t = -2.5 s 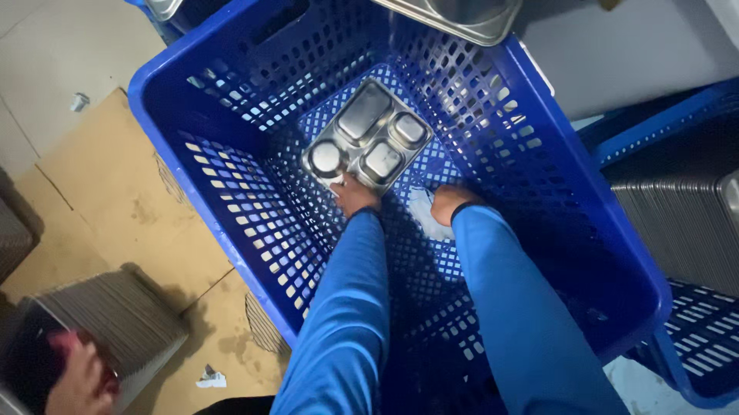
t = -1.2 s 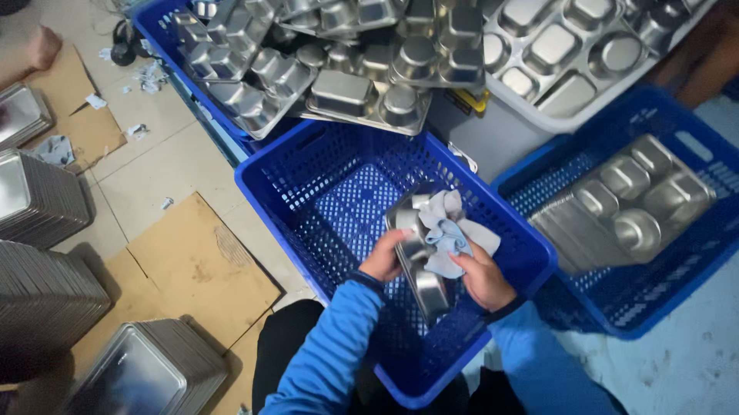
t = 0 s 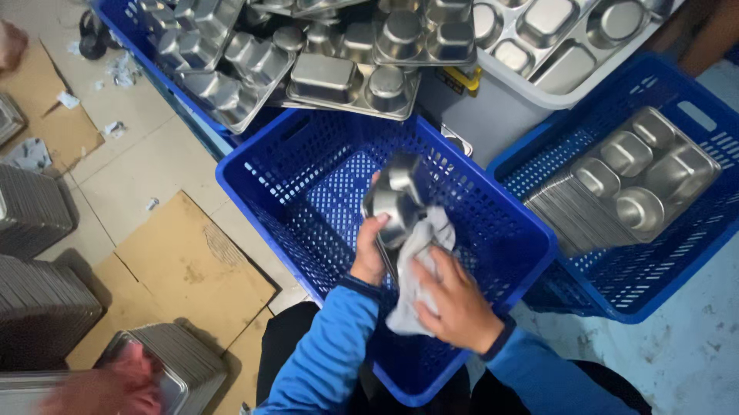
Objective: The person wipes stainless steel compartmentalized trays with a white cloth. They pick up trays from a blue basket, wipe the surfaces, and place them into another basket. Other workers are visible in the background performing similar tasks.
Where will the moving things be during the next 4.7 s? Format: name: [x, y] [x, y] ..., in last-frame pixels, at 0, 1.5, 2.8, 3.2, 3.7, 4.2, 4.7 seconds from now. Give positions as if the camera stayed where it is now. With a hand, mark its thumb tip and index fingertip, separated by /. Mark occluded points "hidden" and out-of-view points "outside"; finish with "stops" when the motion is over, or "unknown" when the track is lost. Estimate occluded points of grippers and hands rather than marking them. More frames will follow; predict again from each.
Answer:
stainless steel compartment tray: [395, 213] [425, 210] [458, 234] [483, 236] [470, 246] [433, 225] [477, 173]
white cloth: [418, 271] [464, 238] [529, 244] [534, 206] [549, 246] [519, 216] [520, 245]
left hand: [386, 219]/[390, 180] [389, 244]/[413, 209] [383, 262]/[421, 223] [451, 307]/[478, 218] [426, 321]/[454, 253] [405, 286]/[411, 210] [435, 259]/[435, 194]
right hand: [419, 295]/[417, 254] [460, 274]/[449, 241] [520, 231]/[525, 198] [571, 221]/[534, 190] [543, 210]/[521, 191] [550, 199]/[525, 185] [513, 222]/[505, 212]

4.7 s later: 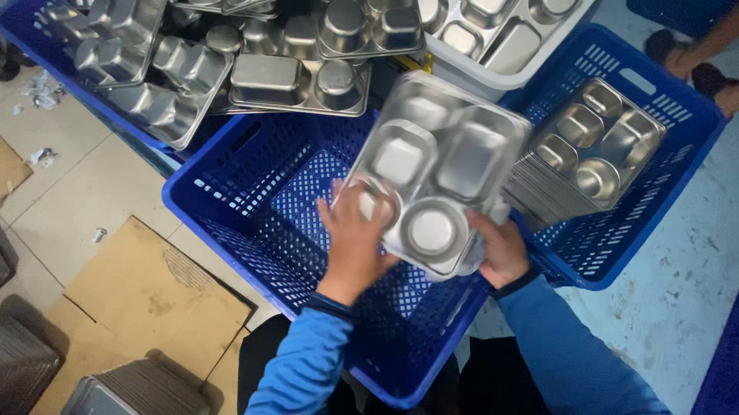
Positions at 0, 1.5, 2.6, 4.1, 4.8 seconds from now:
stainless steel compartment tray: [433, 171] [429, 221] [419, 229] [399, 186] [585, 143]
white cloth: [483, 236] [435, 232] [469, 198] [389, 280] [628, 226]
left hand: [402, 261]/[392, 197] [389, 251]/[395, 215] [361, 281]/[379, 220] [362, 249]/[363, 217] [536, 157]/[511, 135]
right hand: [473, 215]/[465, 206] [454, 226]/[446, 203] [471, 213]/[468, 195] [399, 257]/[391, 246] [611, 207]/[620, 200]

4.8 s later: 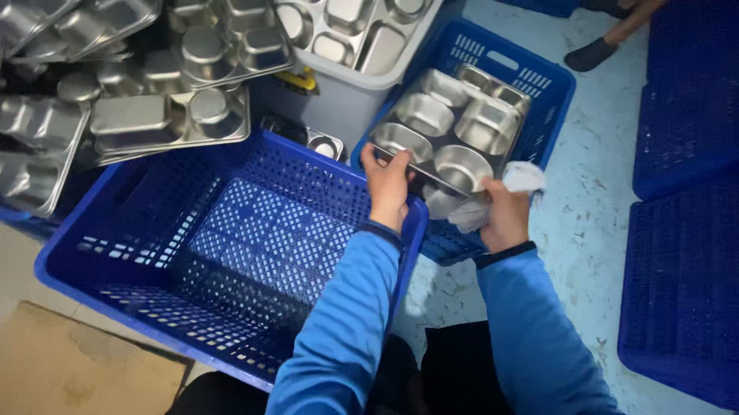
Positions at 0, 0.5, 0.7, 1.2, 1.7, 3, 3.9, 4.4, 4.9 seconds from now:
stainless steel compartment tray: [445, 133] [479, 119] [479, 119] [479, 119] hidden hidden hidden hidden hidden
white cloth: [502, 194] [503, 177] [460, 173] [403, 178] [341, 199] [674, 355] [645, 327] [529, 215] [467, 83]
left hand: [409, 154]/[386, 140] [428, 173]/[396, 160] [425, 176]/[408, 163] [369, 155]/[395, 153] [320, 195]/[341, 179] [470, 374]/[452, 325] [651, 296]/[610, 304] [717, 324]/[617, 188] [488, 80]/[433, 93]
right hand: [484, 181]/[490, 174] [511, 165]/[509, 169] [477, 164]/[478, 169] [432, 199]/[416, 181] [398, 178]/[390, 168] outside [711, 372]/[650, 318] [561, 184]/[513, 207] [486, 33]/[438, 67]

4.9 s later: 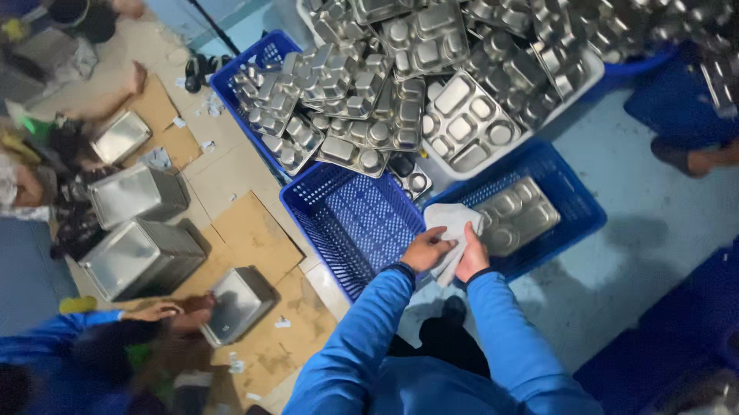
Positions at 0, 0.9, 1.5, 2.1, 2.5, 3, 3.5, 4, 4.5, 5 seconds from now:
white cloth: [453, 234] [431, 175] [444, 169] [504, 168] [501, 197] [526, 276] [514, 276] [486, 312] [540, 294] [544, 320]
stainless steel compartment tray: [393, 115] [393, 115] [407, 111] [461, 137] [477, 170] [483, 219] [527, 257] [517, 249] [497, 218] [561, 260]
left hand: [452, 242]/[443, 227] [391, 158]/[390, 159] [415, 151]/[410, 146] [432, 182]/[437, 167] [469, 221]/[463, 181] [475, 246]/[481, 236] [518, 341]/[514, 237] [500, 306]/[501, 214] [457, 245]/[482, 217] [518, 305]/[534, 226]
right hand: [469, 221]/[450, 219] [444, 162]/[433, 166] [457, 159]/[445, 164] [521, 160]/[506, 160] [510, 193]/[488, 182] [516, 327]/[522, 285] [511, 274]/[519, 237] [472, 331]/[501, 291] [523, 310]/[539, 280] [536, 289]/[564, 243]

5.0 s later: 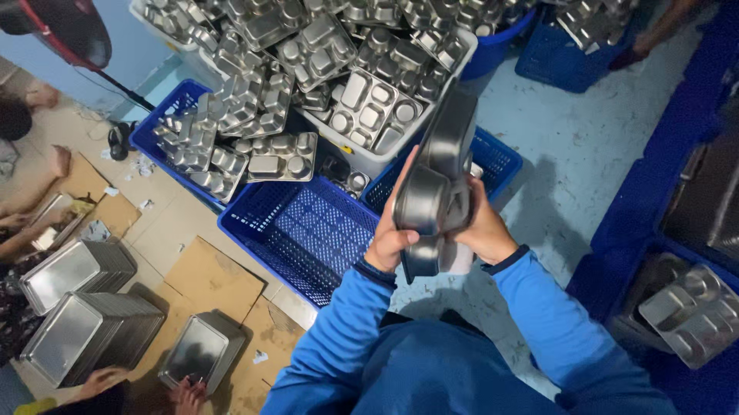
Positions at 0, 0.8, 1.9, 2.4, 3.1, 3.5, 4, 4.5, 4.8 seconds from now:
white cloth: [460, 256] [514, 202] [549, 248] [558, 241] [544, 244] [543, 197] [514, 245] [499, 278] [478, 287]
stainless steel compartment tray: [436, 184] [446, 204] [476, 213] [502, 191] [491, 221] [493, 255] [496, 258] [485, 229] [480, 208]
left hand: [405, 233]/[409, 164] [377, 231]/[404, 200] [488, 306]/[549, 246] [462, 240]/[449, 208] [462, 253]/[459, 217] [478, 267]/[474, 227] [492, 267]/[490, 232] [483, 236]/[476, 216] [449, 232]/[447, 213]
right hand: [444, 230]/[455, 181] [500, 194]/[512, 168] [542, 219]/[522, 212] [558, 222]/[556, 216] [533, 229]/[534, 220] [540, 223]/[551, 203] [516, 241]/[511, 237] [496, 287]/[494, 278] [487, 251]/[477, 251]

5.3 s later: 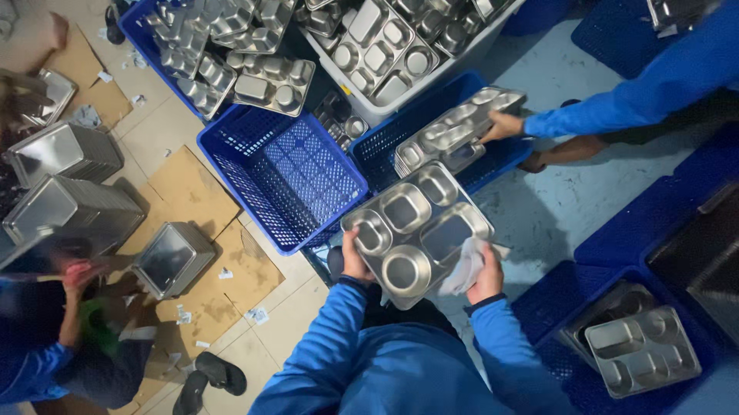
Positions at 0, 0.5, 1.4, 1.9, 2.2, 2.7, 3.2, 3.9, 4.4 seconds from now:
white cloth: [465, 267] [475, 257] [446, 262] [438, 253] [445, 218] [444, 205] [401, 188] [325, 157] [319, 132]
stainless steel compartment tray: [416, 234] [408, 251] [435, 204] [434, 153] stops
left hand: [353, 228]/[370, 221] [347, 229]/[359, 227] [400, 212]/[393, 201] [412, 212]/[404, 207] [426, 212]/[438, 204] [442, 196]/[448, 189] [395, 171]/[398, 169] [319, 164]/[317, 145] [305, 131]/[294, 131]
right hand: [486, 245]/[479, 239] [469, 242]/[468, 242] [456, 244]/[454, 241] [446, 236]/[443, 229] [469, 211]/[459, 193] [464, 200]/[462, 182] [415, 186]/[416, 174] [342, 153]/[333, 152] [328, 128]/[317, 125]

